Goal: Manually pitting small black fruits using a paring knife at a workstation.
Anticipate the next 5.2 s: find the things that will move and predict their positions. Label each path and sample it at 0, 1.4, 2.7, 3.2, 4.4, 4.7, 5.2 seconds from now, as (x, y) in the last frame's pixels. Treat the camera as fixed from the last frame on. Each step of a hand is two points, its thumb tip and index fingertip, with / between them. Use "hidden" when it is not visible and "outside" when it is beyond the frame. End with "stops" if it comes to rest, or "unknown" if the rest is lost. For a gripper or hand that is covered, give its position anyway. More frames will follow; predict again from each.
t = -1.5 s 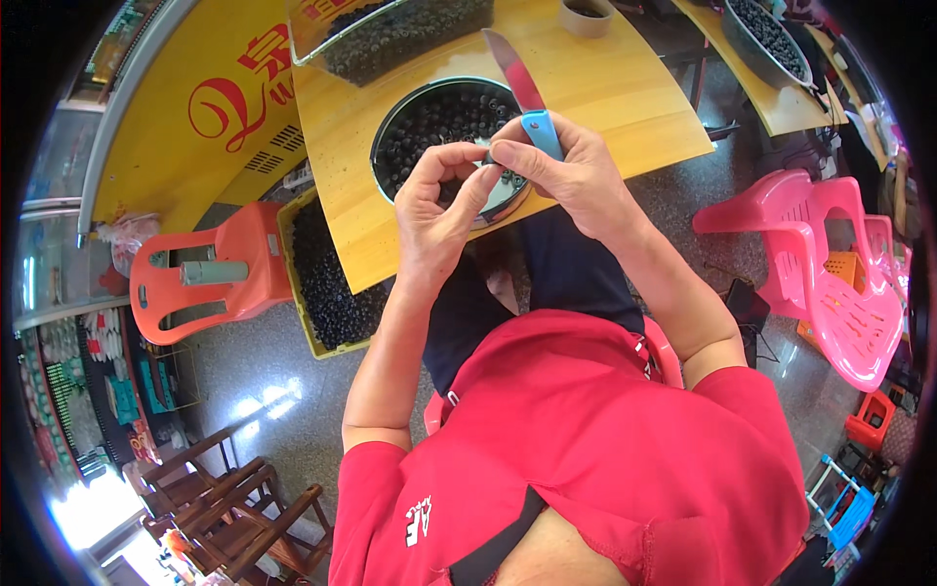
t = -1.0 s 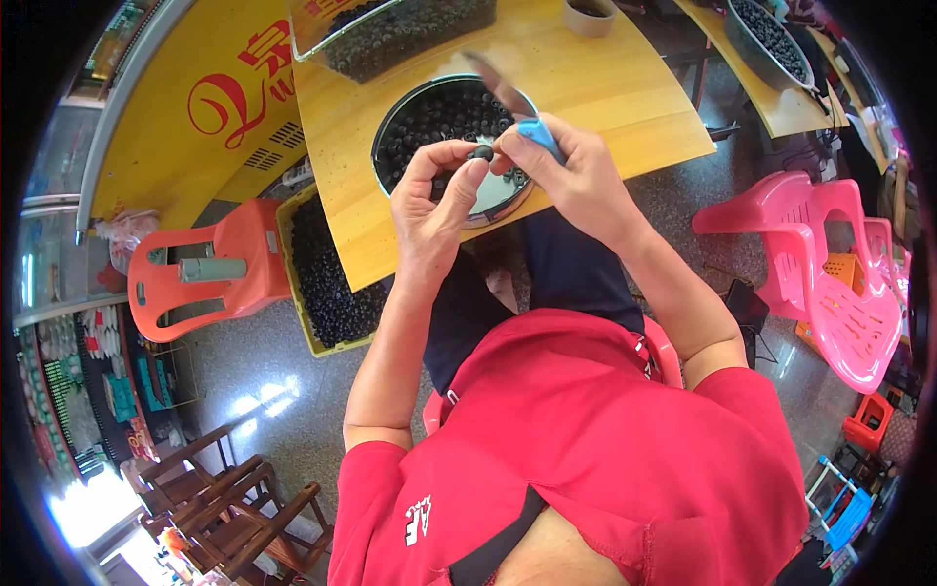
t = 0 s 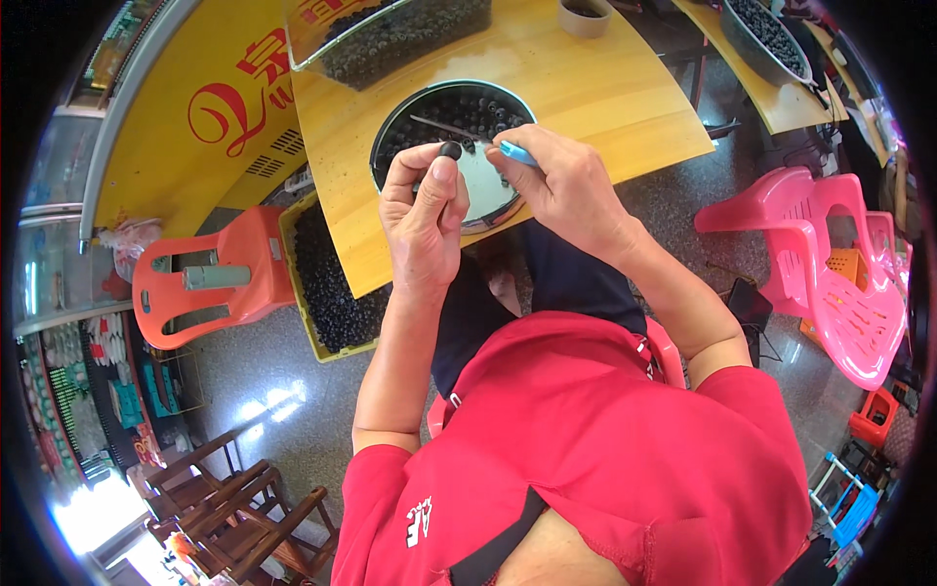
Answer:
paring knife with blue handle: (477, 139) (457, 158) (487, 102) (544, 91) (578, 99) (572, 103) (546, 99)
small black fruit: (449, 151) (439, 164) (460, 170) (300, 248) hidden hidden hidden
left hand: (442, 165)/(443, 153) (435, 168)/(429, 167) (455, 183)/(453, 173) (282, 252)/(290, 238) (434, 180)/(430, 169) (445, 178)/(431, 174) (455, 179)/(459, 163)
right hand: (498, 158)/(505, 144) (491, 167)/(493, 153) (470, 160)/(470, 163) (521, 123)/(513, 131) (562, 125)/(553, 134) (555, 130)/(547, 138) (532, 132)/(525, 138)

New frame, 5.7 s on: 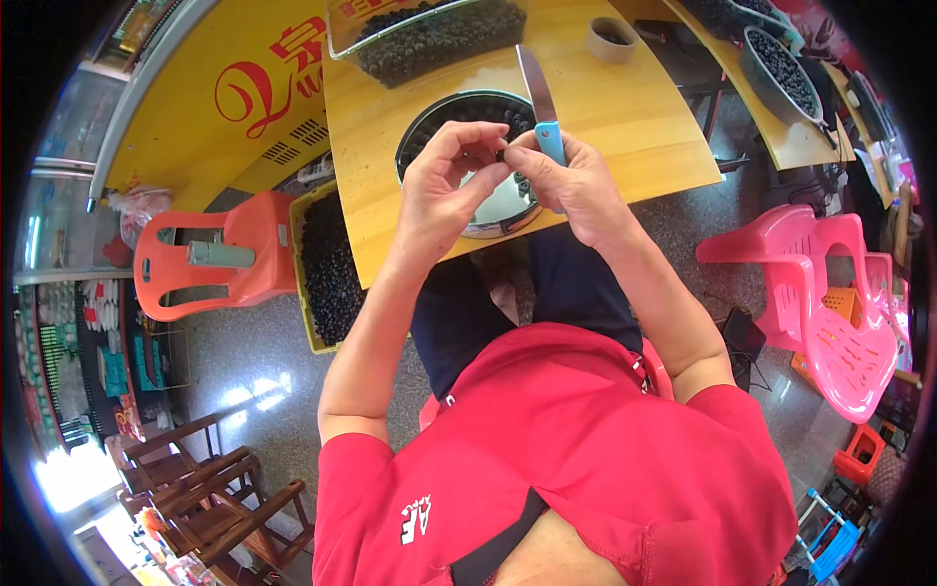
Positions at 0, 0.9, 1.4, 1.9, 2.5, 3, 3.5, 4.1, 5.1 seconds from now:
paring knife with blue handle: (545, 114) (543, 113) (506, 144) (494, 170) (514, 144) (492, 170) (489, 171) (508, 139) (588, 111)
small black fruit: (501, 154) (502, 162) (488, 165) (483, 171) (495, 178) hidden hidden (484, 169) hidden
left hand: (512, 172)/(508, 137) (503, 176)/(497, 163) (484, 174)/(485, 165) (483, 178)/(483, 165) (493, 191)/(493, 168) (480, 178)/(479, 164) (476, 177)/(481, 160) (479, 184)/(479, 167) (486, 152)/(480, 143)
right hand: (518, 148)/(512, 155) (517, 150)/(515, 157) (514, 168)/(516, 157) (524, 180)/(519, 162) (508, 177)/(506, 192) (515, 183)/(523, 168) (520, 176)/(525, 167) (500, 172)/(509, 183) (571, 132)/(560, 148)

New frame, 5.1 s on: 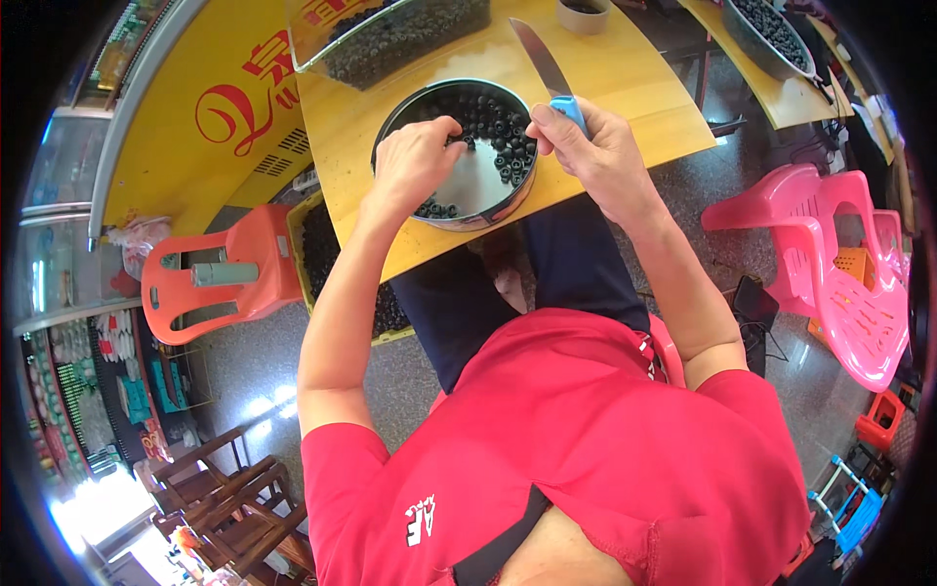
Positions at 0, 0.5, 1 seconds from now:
left hand: (464, 143)/(457, 133) (477, 147)/(467, 139) (496, 147)/(484, 135)

